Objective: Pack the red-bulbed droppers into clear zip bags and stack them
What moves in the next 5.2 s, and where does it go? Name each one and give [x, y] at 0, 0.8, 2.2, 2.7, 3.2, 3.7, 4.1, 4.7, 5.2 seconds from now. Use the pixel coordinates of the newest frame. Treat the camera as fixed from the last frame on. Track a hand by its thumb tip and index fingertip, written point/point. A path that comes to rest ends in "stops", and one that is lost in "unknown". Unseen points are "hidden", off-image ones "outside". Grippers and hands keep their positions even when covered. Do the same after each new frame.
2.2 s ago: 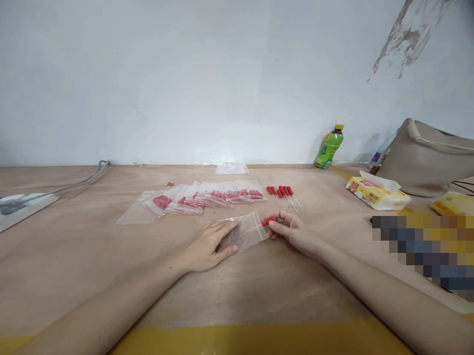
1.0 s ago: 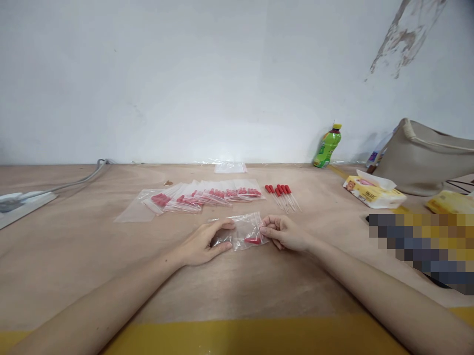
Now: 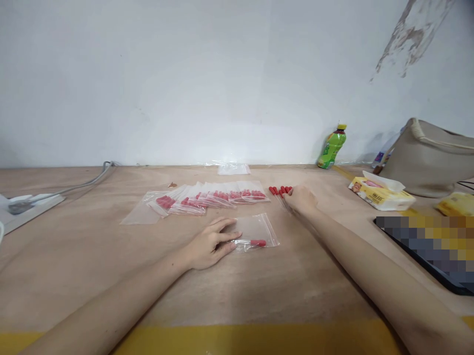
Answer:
red-bulbed dropper: hidden [278, 214] [246, 237] stops
red-bulbed dropper: hidden hidden hidden [297, 190] [273, 220] [253, 232] [246, 233] stops
red-bulbed dropper: hidden hidden hidden [295, 201] [295, 201] [295, 201] [295, 201] [290, 227] [281, 225]
left hand: [235, 246]/[244, 235] [234, 245]/[241, 221] [235, 246]/[229, 238] [235, 247]/[237, 229] [235, 247]/[239, 224] stops
right hand: [285, 194]/[289, 198] [278, 209]/[285, 207] [295, 195]/[300, 193] [294, 190]/[299, 179] [280, 211]/[283, 210] [264, 230]/[265, 227] [303, 241]/[304, 232] [290, 231]/[291, 232] [276, 228]/[273, 219]

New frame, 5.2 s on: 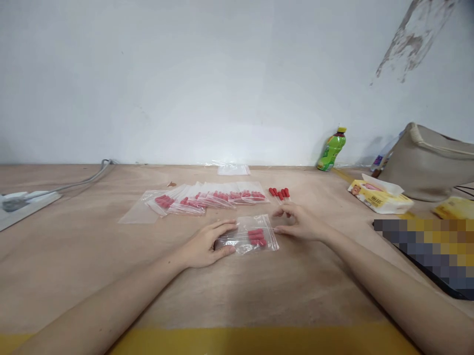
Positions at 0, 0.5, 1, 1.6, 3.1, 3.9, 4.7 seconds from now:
red-bulbed dropper: [280, 226] [268, 225] [247, 228] stops
red-bulbed dropper: hidden hidden hidden [290, 201] [283, 212] [266, 223] [243, 226]
right hand: [275, 230]/[273, 220] [280, 227]/[281, 224] [262, 225]/[263, 212] [287, 202]/[293, 206] [281, 206]/[289, 206] [270, 225]/[274, 221] [266, 214]/[266, 218]

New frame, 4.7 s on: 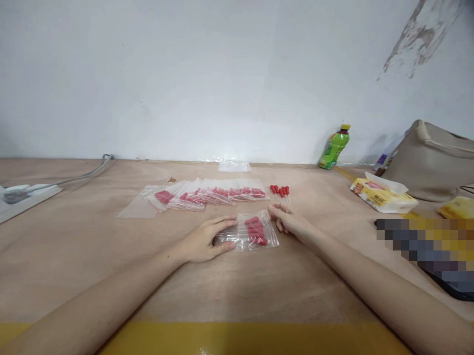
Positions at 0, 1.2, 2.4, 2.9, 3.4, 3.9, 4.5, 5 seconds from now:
clear zip bag: [250, 231] [254, 192] stops
clear zip bag: [139, 203] [139, 203] [145, 170] [240, 233] [247, 237] [243, 237] stops
red-bulbed dropper: hidden hidden [288, 196] [296, 184] [282, 196] [274, 208] [252, 230] [254, 230]
left hand: [234, 245]/[241, 222] [230, 237]/[236, 225] [139, 181]/[138, 187] [226, 232]/[233, 219] [231, 247]/[248, 238] [233, 245]/[245, 231] [235, 248]/[245, 224] [235, 249]/[251, 234]
right hand: [266, 211]/[266, 215] [265, 197]/[268, 203] [284, 198]/[287, 204] [294, 190]/[292, 192] [272, 202]/[293, 183] [272, 200]/[284, 195] [267, 234]/[272, 227] [263, 230]/[268, 227]

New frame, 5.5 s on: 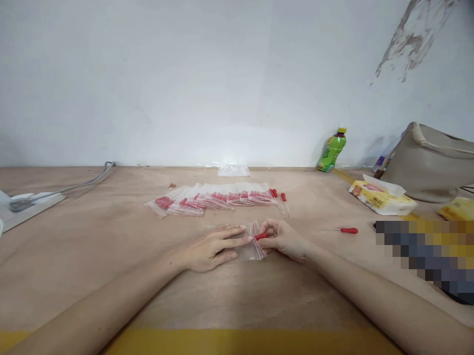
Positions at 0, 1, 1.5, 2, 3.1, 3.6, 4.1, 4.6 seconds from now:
red-bulbed dropper: [250, 239] [242, 242] [238, 246] stops
red-bulbed dropper: [336, 230] [336, 230] [336, 230] [329, 248] [259, 230] [244, 237] [240, 240] [243, 238]
left hand: [236, 254]/[252, 239] [233, 256]/[242, 236] [233, 254]/[242, 230] [233, 253]/[242, 233] [233, 253]/[243, 226] [233, 253]/[242, 225] [233, 253]/[241, 233] [231, 247]/[244, 230]
right hand: [255, 244]/[263, 234] [254, 241]/[254, 243] [264, 245]/[263, 248] [320, 247]/[322, 249] [262, 233]/[258, 233] [262, 235]/[260, 236] [260, 236]/[261, 243] [285, 200]/[290, 194]

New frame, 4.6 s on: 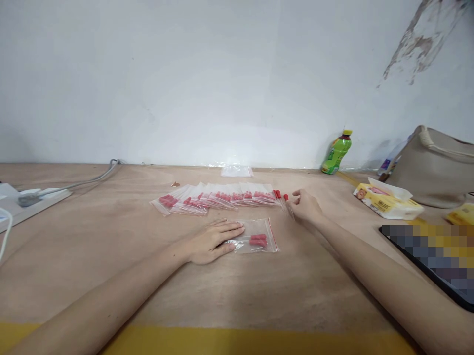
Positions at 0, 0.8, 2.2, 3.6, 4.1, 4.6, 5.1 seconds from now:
red-bulbed dropper: [288, 203] [280, 219] [248, 237] stops
red-bulbed dropper: [281, 200] [281, 200] [281, 200] [288, 221] [286, 227] [270, 224] [260, 230]
right hand: [289, 202]/[293, 196] [282, 215]/[286, 210] [285, 202]/[289, 199] [283, 218]/[296, 204] [280, 226]/[285, 210] [280, 223]/[279, 221] [271, 229]/[273, 229]

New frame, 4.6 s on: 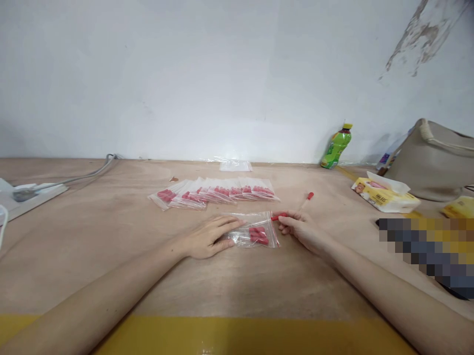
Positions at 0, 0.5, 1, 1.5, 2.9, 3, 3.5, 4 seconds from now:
red-bulbed dropper: [268, 217] [258, 224] [247, 226] stops
red-bulbed dropper: [305, 202] [305, 202] [305, 202] [315, 215] [268, 220] [267, 221] [256, 221] [253, 225]
right hand: [278, 217]/[277, 214] [269, 223]/[271, 222] [293, 218]/[282, 213] [317, 217]/[318, 219] [276, 221]/[276, 215] [275, 221]/[277, 216] [264, 220]/[264, 219] [265, 222]/[262, 212]

